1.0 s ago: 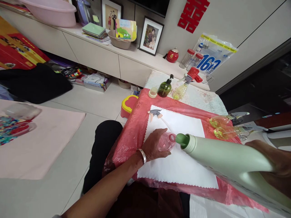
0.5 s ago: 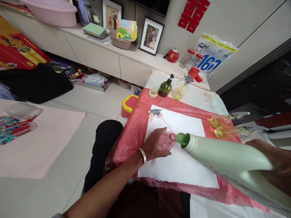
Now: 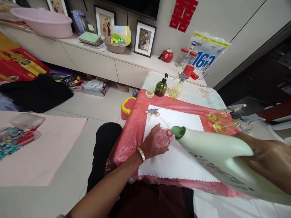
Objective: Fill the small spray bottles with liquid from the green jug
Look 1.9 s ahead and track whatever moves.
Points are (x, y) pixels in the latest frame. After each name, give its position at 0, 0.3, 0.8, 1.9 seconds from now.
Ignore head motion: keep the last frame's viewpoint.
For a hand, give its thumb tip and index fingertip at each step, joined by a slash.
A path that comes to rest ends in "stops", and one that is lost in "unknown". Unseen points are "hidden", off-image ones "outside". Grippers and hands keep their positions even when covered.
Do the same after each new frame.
light green detergent jug: (225, 159) (227, 142) (206, 117) (205, 116)
left hand: (168, 151)/(159, 124) (166, 147)/(157, 124) stops
right hand: (241, 156)/(234, 146) (249, 140)/(242, 133) (220, 122)/(220, 122) (155, 114)/(157, 113)

